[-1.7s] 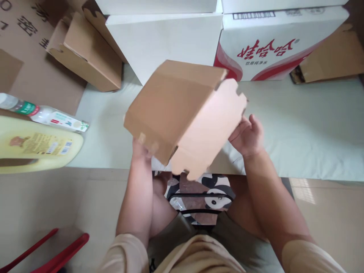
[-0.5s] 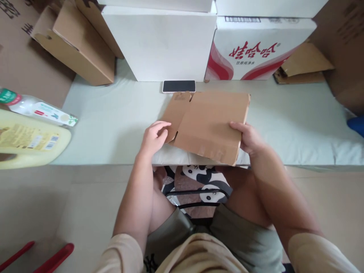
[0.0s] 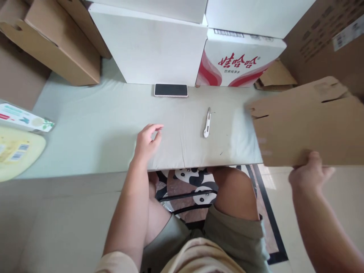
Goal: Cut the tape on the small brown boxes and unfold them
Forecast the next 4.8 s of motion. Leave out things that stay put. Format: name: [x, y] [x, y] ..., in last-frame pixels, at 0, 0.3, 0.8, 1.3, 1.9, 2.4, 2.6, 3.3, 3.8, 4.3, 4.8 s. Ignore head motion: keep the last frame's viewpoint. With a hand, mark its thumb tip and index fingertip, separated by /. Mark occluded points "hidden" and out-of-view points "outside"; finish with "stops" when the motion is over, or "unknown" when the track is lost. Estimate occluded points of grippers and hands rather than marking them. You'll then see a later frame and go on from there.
small brown cardboard box: [310, 125] [322, 60] [273, 76] [273, 76] hidden hidden hidden hidden hidden hidden hidden
small brown cardboard box: [56, 43] [56, 43] [56, 43] [56, 43] [67, 53] [87, 53] [123, 94] [188, 129] [192, 126] [199, 125] [195, 130]
left hand: [160, 132]/[165, 128] [164, 132]/[169, 132] [160, 135]/[167, 135] [143, 140]/[151, 136] [125, 138]/[134, 135] [118, 132]/[121, 129] [67, 134]/[73, 127] [132, 128]/[153, 122] [145, 124]/[155, 116] [159, 125]/[161, 113] [158, 126]/[156, 110]
right hand: [308, 146]/[313, 151] [340, 84]/[317, 92] [258, 132]/[253, 149] [189, 126]/[195, 133] [60, 76]/[52, 67] [80, 76]/[85, 79] [129, 100]/[140, 109] [214, 142]/[201, 130] [213, 143]/[214, 124] [221, 129]/[235, 105] [220, 131]/[220, 125]

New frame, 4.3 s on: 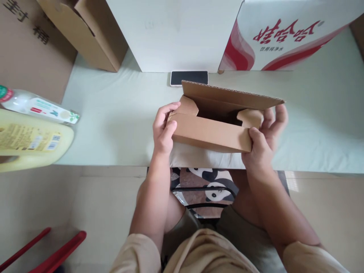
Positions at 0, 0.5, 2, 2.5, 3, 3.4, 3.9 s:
small brown cardboard box: [219, 120] [214, 126] [207, 97] [196, 113] [211, 124] [212, 125] [199, 130]
left hand: [175, 122]/[177, 107] [174, 124]/[172, 103] [157, 110]/[167, 112] unknown
right hand: [250, 129]/[278, 98] [250, 132]/[250, 123] [233, 145]/[235, 110] [219, 152]/[224, 120] [249, 146]/[240, 111] [233, 139]/[227, 116] [230, 135]/[221, 116]

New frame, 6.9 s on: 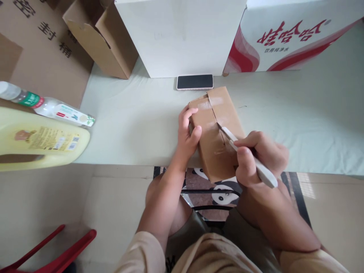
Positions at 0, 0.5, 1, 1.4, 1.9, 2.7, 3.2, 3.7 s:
white utility knife: [249, 156] [257, 165] [278, 182] [294, 186] [296, 185] [301, 179] [299, 177] [296, 178]
right hand: [240, 146]/[237, 154] [240, 159]/[239, 158] [275, 174]/[246, 171] [304, 185]/[254, 178] [301, 177]/[256, 178] [345, 188]/[264, 177] [323, 171]/[260, 174] [308, 168]/[258, 173]

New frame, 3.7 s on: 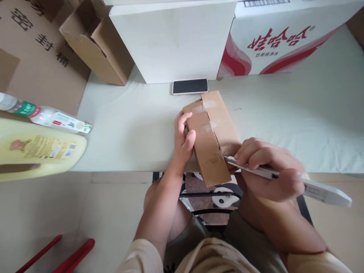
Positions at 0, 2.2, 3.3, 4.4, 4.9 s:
small brown cardboard box: [212, 137] [194, 121] [200, 124] [206, 119] [194, 133]
white utility knife: [286, 180] [241, 129] [253, 120] stops
left hand: [192, 133]/[190, 115] [165, 122]/[160, 129] [162, 123]/[162, 130] [165, 126]/[164, 123] unknown
right hand: [294, 171]/[251, 176] [232, 141]/[235, 123] [222, 148]/[220, 127] [248, 125]/[238, 131] [248, 125]/[243, 129]

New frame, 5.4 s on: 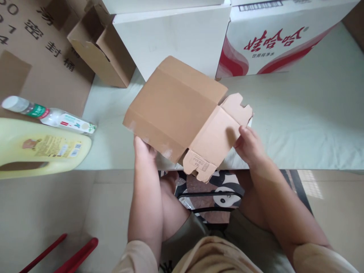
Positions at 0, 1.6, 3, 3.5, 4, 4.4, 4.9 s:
small brown cardboard box: [185, 118] [332, 57] stops
small brown cardboard box: [104, 49] [104, 49] [83, 78] [99, 101] [182, 129] [190, 126] [203, 123]
left hand: [140, 117]/[148, 118] [167, 118]/[164, 121] [116, 127]/[124, 135] [123, 131]/[117, 138] [138, 119]/[146, 115] [147, 120]/[163, 125] [160, 116]/[161, 120]
right hand: [238, 124]/[230, 133] [296, 106]/[304, 101] [81, 62]/[95, 53] [131, 88]/[133, 96] [233, 144]/[223, 127] [232, 168]/[214, 137] [221, 162]/[221, 137]

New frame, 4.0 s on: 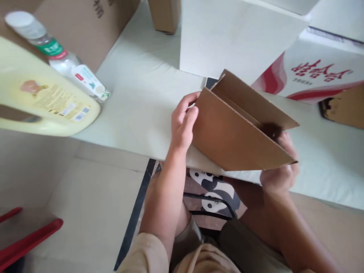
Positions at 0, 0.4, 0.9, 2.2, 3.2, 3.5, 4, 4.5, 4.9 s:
small brown cardboard box: [239, 125] hidden outside [316, 129] [313, 95] [312, 108] [318, 122] [342, 139] [281, 141]
left hand: [200, 99]/[201, 98] [204, 104]/[208, 116] [215, 104]/[202, 110] [215, 105]/[217, 104] [203, 102]/[206, 108] [208, 108]/[213, 118] [232, 137]/[219, 144] [214, 109]/[207, 96] [219, 108]/[216, 106]
right hand: [276, 156]/[267, 137] [284, 180]/[263, 143] [266, 171]/[271, 145] [270, 159]/[264, 152] [252, 162]/[270, 134] [258, 155]/[277, 127] [280, 149]/[274, 132] [260, 168]/[251, 148] [267, 146]/[261, 137]

